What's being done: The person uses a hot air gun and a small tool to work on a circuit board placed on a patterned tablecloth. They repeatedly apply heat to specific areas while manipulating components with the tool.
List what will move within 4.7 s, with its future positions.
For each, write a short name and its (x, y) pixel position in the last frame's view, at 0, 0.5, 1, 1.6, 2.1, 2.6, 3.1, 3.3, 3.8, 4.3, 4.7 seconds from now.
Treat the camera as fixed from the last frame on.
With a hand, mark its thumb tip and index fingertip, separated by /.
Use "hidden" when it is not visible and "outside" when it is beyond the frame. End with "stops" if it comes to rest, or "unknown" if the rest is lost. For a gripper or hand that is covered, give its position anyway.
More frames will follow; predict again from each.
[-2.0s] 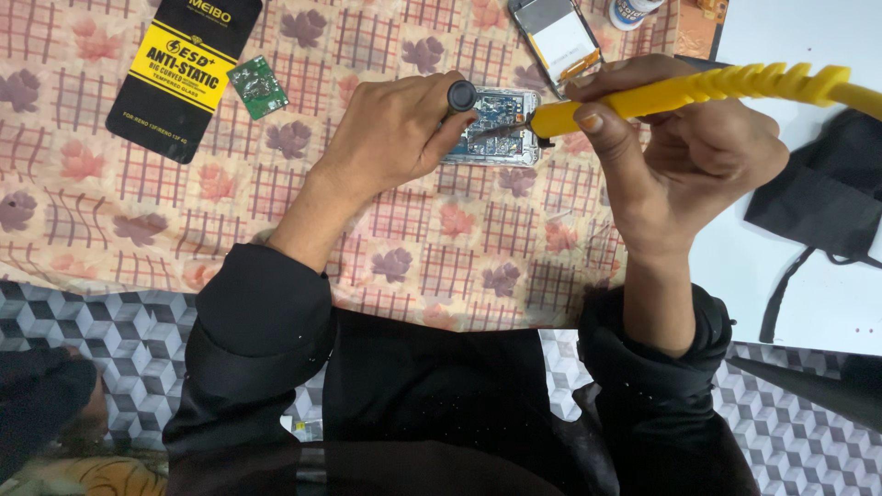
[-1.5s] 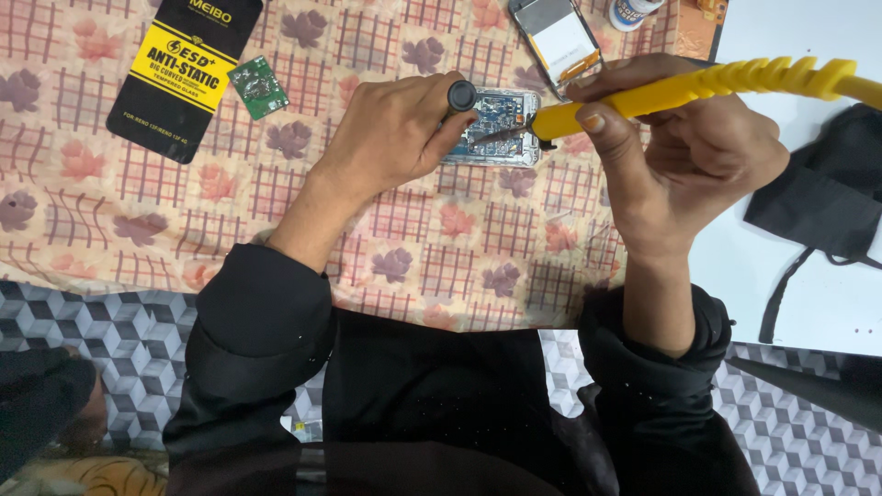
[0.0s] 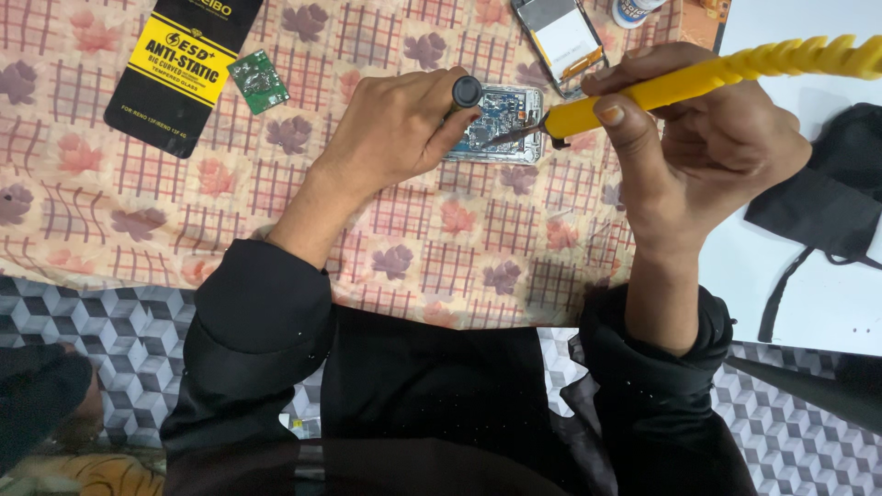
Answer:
yellow soldering iron: (648, 95) (646, 97) (648, 94) (647, 93) (639, 97) (633, 101) stops
right hand: (605, 92)/(627, 69) (599, 96)/(625, 74) (603, 98)/(625, 73) (602, 94)/(625, 71) (597, 96)/(617, 75) (591, 102)/(615, 81) (593, 96)/(617, 76) (595, 97)/(626, 72) (594, 95)/(622, 71) (589, 96)/(614, 79) (585, 101)/(609, 77)

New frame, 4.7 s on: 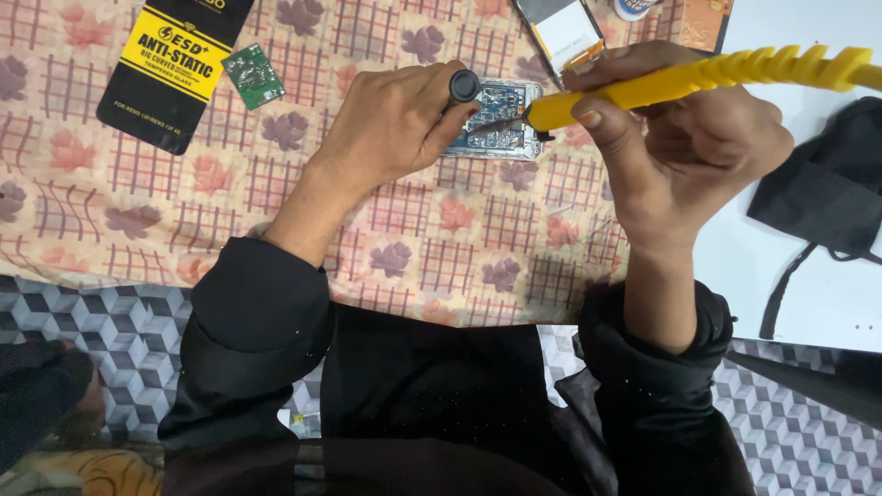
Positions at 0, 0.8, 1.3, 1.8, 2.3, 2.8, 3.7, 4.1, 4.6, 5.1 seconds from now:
right hand: (583, 96)/(607, 72) (576, 104)/(600, 87) (585, 96)/(606, 81) (581, 99)/(604, 83) (577, 104)/(600, 90) (578, 101)/(600, 89) (570, 102)/(594, 88) (572, 100)/(594, 84) (572, 102)/(594, 86) (581, 106)/(597, 108)

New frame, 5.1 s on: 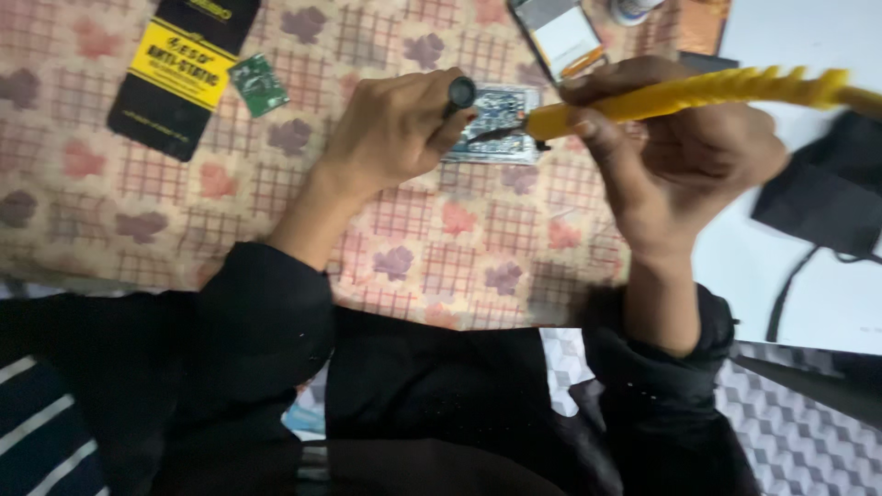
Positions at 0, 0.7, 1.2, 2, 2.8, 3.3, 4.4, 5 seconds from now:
yellow soldering iron: (624, 106) (614, 104) (634, 123) (637, 107) (643, 123) (646, 113) (637, 107) (646, 105)
left hand: (477, 110)/(452, 102) (474, 94)/(450, 94) (475, 114)/(457, 104) (478, 101)/(456, 96) (479, 112)/(458, 106) (479, 106)/(456, 104) (482, 102)/(466, 88) (474, 101)/(469, 83)
right hand: (581, 107)/(597, 109) (572, 116)/(596, 93) (588, 135)/(610, 114) (590, 124)/(615, 100) (604, 150)/(647, 118) (599, 129)/(624, 109) (593, 123)/(617, 102) (605, 121)/(638, 102)

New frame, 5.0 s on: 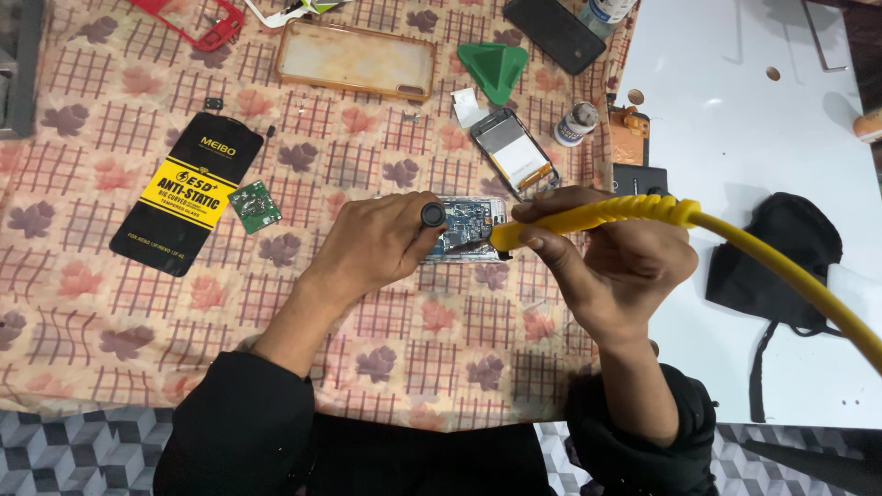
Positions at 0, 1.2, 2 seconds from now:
small black-capped screwdriver: (431, 216) (437, 222) (441, 238)
left hand: (438, 221)/(433, 208) (436, 233)/(436, 207) (433, 243)/(434, 219)

